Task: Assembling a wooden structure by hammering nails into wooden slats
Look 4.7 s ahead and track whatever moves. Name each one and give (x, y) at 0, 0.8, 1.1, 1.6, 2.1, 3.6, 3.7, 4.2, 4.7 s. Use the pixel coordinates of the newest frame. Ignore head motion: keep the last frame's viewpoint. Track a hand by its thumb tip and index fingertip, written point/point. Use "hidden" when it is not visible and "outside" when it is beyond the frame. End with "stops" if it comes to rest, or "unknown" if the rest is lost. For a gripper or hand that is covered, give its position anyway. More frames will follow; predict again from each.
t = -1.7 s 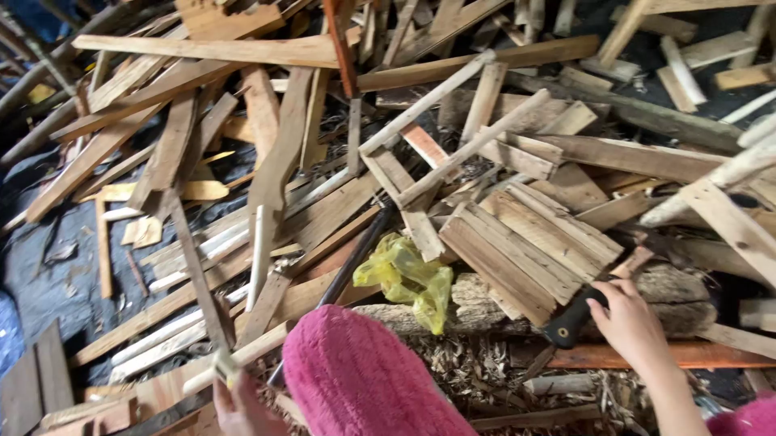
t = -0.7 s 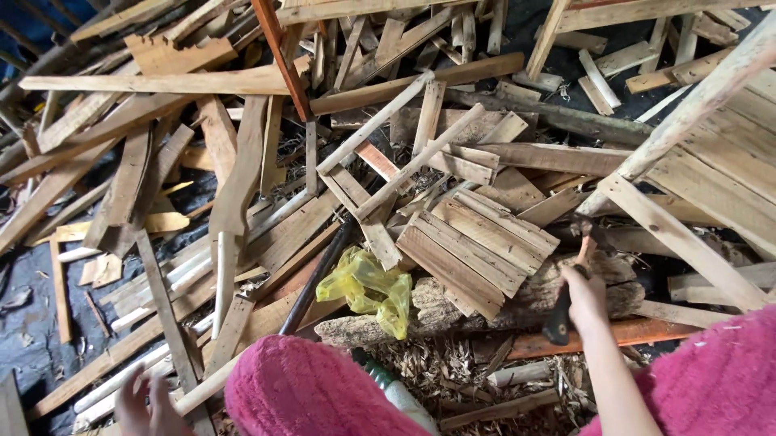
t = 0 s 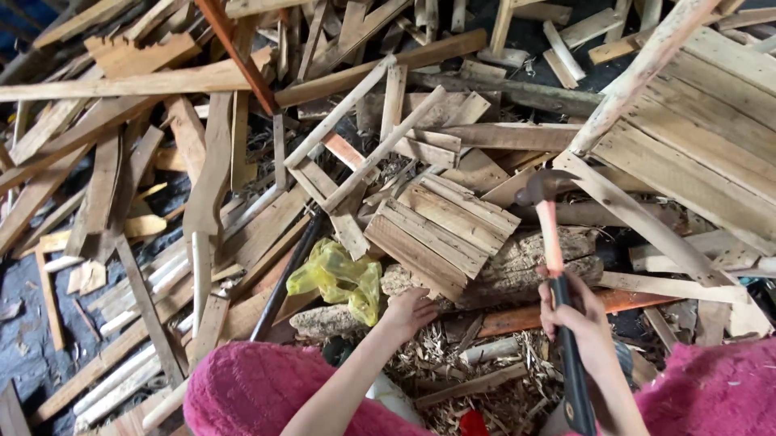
claw hammer with black grip: (558, 285) (564, 291) (569, 289) (568, 284) (543, 235) stops
small panel of nailed wooden slats: (441, 235) (442, 230) (434, 228) (409, 207) (424, 221) (478, 255) (477, 258) (466, 273) (441, 240)
left hand: (424, 291)/(428, 289) (428, 277)/(431, 278) (409, 262)/(412, 269) (368, 232)/(374, 235) (359, 279)/(357, 283) (348, 241)/(363, 226) (343, 239)/(365, 224) (363, 236)/(373, 239) (341, 228)/(350, 222)
right hand: (549, 315)/(540, 269) (554, 326)/(551, 302) (550, 319)/(551, 298) (568, 304)/(583, 288) (511, 289)/(542, 246) (550, 325)/(542, 302) (555, 327)/(548, 306) (559, 324)/(545, 299) (584, 281)/(558, 256)

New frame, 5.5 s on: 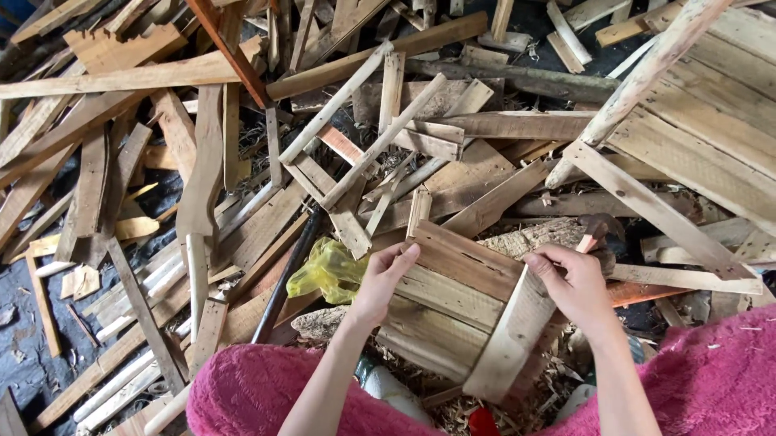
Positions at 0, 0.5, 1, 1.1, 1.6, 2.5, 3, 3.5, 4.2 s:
small panel of nailed wooden slats: (467, 309) (479, 292) (508, 224) (516, 218) (494, 217) (498, 261) (503, 258) (507, 266) (513, 282)
left hand: (418, 248)/(418, 262) (414, 250)/(417, 235) (415, 249)/(426, 239) (426, 254)/(423, 242) (401, 245)/(414, 242) (409, 261)/(416, 267) (405, 252)/(410, 252) (423, 269)/(427, 259) (411, 281)/(430, 262)
right hand: (528, 256)/(523, 266) (565, 249)/(562, 250) (617, 246)/(608, 245) (623, 248)/(613, 247) (600, 243)/(586, 245) (590, 247)/(593, 236) (600, 244)/(601, 244) (605, 240)/(605, 232) (617, 238)/(616, 235)

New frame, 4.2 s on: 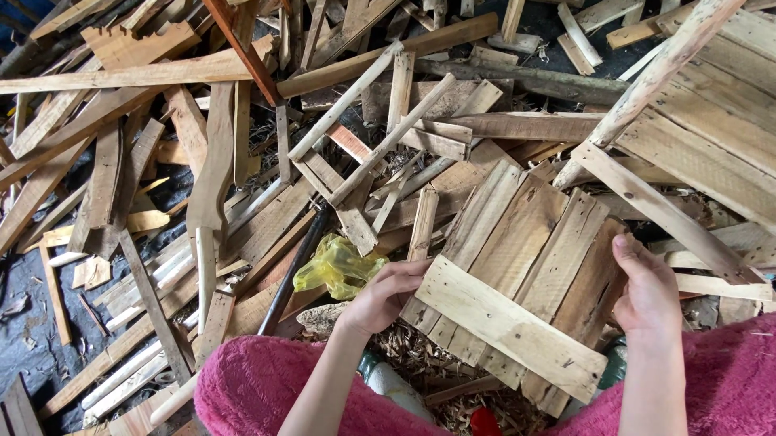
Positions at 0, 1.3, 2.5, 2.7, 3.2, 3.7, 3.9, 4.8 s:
small panel of nailed wooden slats: (519, 285) (493, 299) (516, 344) (511, 333) (479, 253) (490, 244) (497, 264) (487, 288)
left hand: (417, 281)/(436, 263) (433, 253)/(416, 215) (442, 341)/(476, 324) (442, 323)/(471, 313) (418, 250)/(431, 237) (442, 254)/(428, 239) (440, 254)/(431, 249) (442, 276)/(432, 275)
right hand: (624, 244)/(624, 240) (494, 280)/(445, 322) (499, 286)/(486, 296) (505, 275)/(492, 288) (567, 239)/(560, 239) (579, 259)/(583, 266) (578, 273)/(587, 280) (563, 265)/(570, 275)

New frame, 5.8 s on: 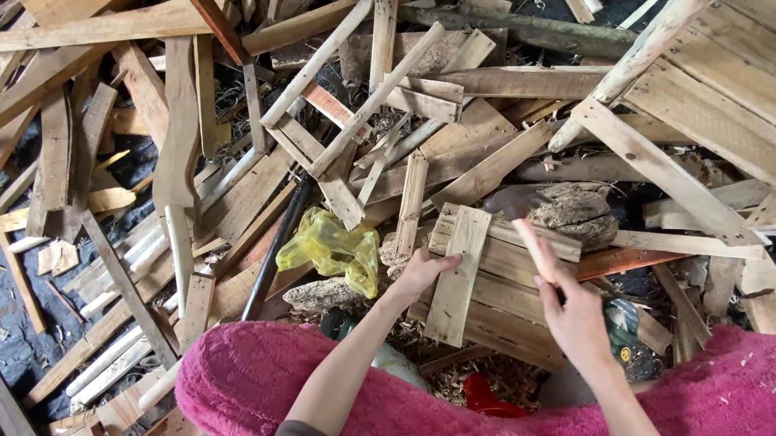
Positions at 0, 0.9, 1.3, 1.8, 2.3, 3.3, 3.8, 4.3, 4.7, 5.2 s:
claw hammer with black grip: (537, 252) (497, 252) (491, 251) (491, 249) (531, 237) (560, 208) (575, 194) stops
small panel of nailed wooden slats: (500, 288) (500, 280) (505, 279) (509, 278) (501, 268) (524, 283) (522, 296) (527, 296) (518, 287) (516, 291)
left hand: (458, 258)/(442, 258) (458, 261)/(461, 264) (460, 263)/(465, 264) (467, 262)/(457, 271) (473, 257)/(465, 265) (434, 274)/(432, 249) (448, 283)/(448, 247) (451, 283)/(448, 256) (442, 277)/(443, 252) (450, 282)/(445, 267)
right hand: (542, 287)/(544, 249) (521, 287)/(518, 268) (522, 281)/(517, 242) (519, 276)/(512, 243) (542, 261)/(539, 254) (654, 271)/(646, 252) (672, 271)/(671, 252) (678, 266)/(670, 263) (634, 283)/(653, 246) (652, 261)/(656, 263)

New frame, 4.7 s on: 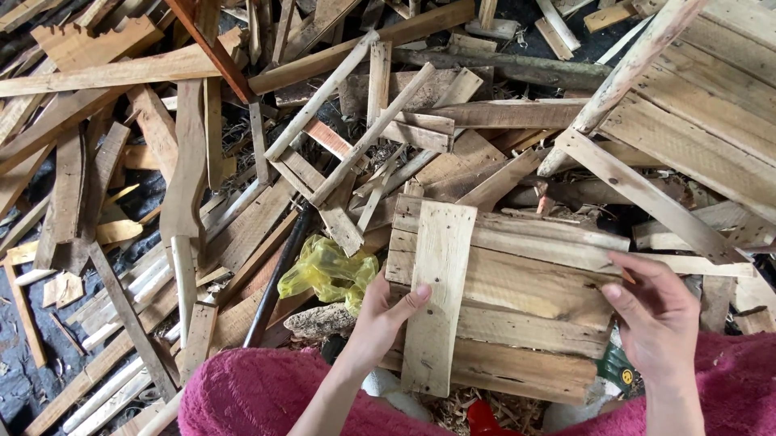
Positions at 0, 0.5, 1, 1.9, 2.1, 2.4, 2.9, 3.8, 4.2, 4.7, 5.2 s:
small panel of nailed wooden slats: (500, 300) (499, 304) (488, 294) (471, 264) (473, 262) (479, 260) (502, 247) (472, 294) (476, 297) (468, 324) (458, 336)
left hand: (427, 292)/(429, 269) (435, 297)/(431, 283) (438, 299)/(427, 275) (449, 316)/(446, 328) (451, 319)/(449, 329) (458, 322)/(457, 333) (395, 269)/(391, 246) (429, 281)/(419, 261) (434, 278)/(422, 267) (428, 283)/(420, 247) (418, 296)/(419, 284)
right hand: (607, 294)/(621, 258) (624, 273)/(628, 274) (629, 263)/(651, 246) (546, 349)/(531, 281) (545, 349)/(530, 286) (555, 353)/(542, 283) (570, 337)/(558, 277) (531, 313)/(537, 303) (522, 305)/(519, 283) (492, 323)/(496, 315) (494, 335)/(489, 313)

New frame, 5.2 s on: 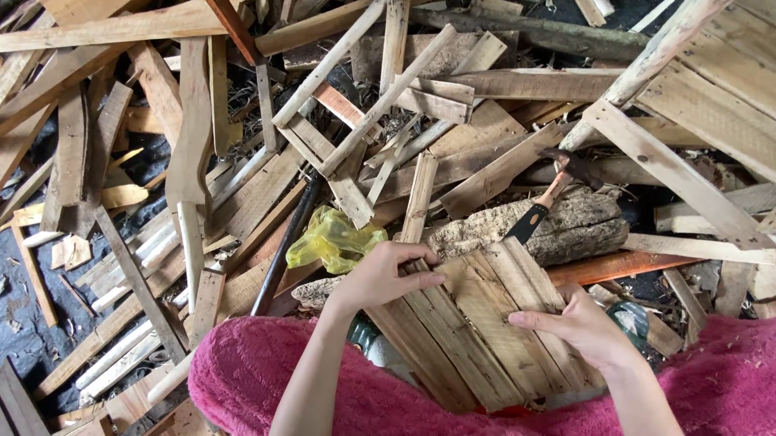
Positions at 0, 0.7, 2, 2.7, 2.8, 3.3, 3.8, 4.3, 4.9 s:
small panel of nailed wooden slats: (479, 325) (478, 327) (550, 275) (502, 283) (501, 282) (487, 293) (501, 315) (553, 361) (566, 359)
short pale wooden slat: (418, 200) (418, 200) (443, 198) hidden hidden hidden (528, 274) (490, 285) (505, 290)
left hand: (441, 282)/(440, 269) (451, 275)/(449, 268) (418, 225)/(426, 208) (395, 203)/(430, 218) (392, 203)/(432, 217) (416, 228)/(439, 239) (424, 389)/(479, 291) (465, 424)/(522, 389) (484, 431)/(531, 400)
right hand: (516, 325)/(511, 301) (503, 323)/(533, 291) (600, 275)/(602, 256) (553, 278)/(554, 258) (552, 279)/(552, 257) (542, 291)/(542, 270) (564, 314)/(569, 282) (617, 347)/(576, 318) (640, 331)/(598, 329)

